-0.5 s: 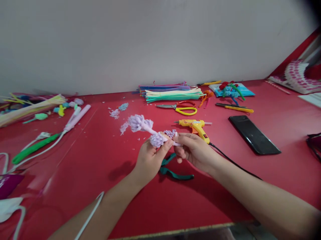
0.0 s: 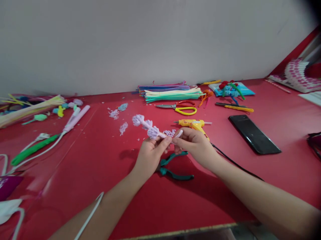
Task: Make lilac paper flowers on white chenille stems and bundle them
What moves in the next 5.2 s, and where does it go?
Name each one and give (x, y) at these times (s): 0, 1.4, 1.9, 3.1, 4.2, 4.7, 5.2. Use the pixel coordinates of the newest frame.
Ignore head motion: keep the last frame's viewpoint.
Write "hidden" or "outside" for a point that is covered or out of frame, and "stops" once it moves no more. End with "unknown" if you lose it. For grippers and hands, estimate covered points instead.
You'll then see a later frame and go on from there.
lilac flower sprig on chenille stem: (152, 130) (158, 129) (148, 136) (149, 131) (150, 123) (148, 132) (150, 127)

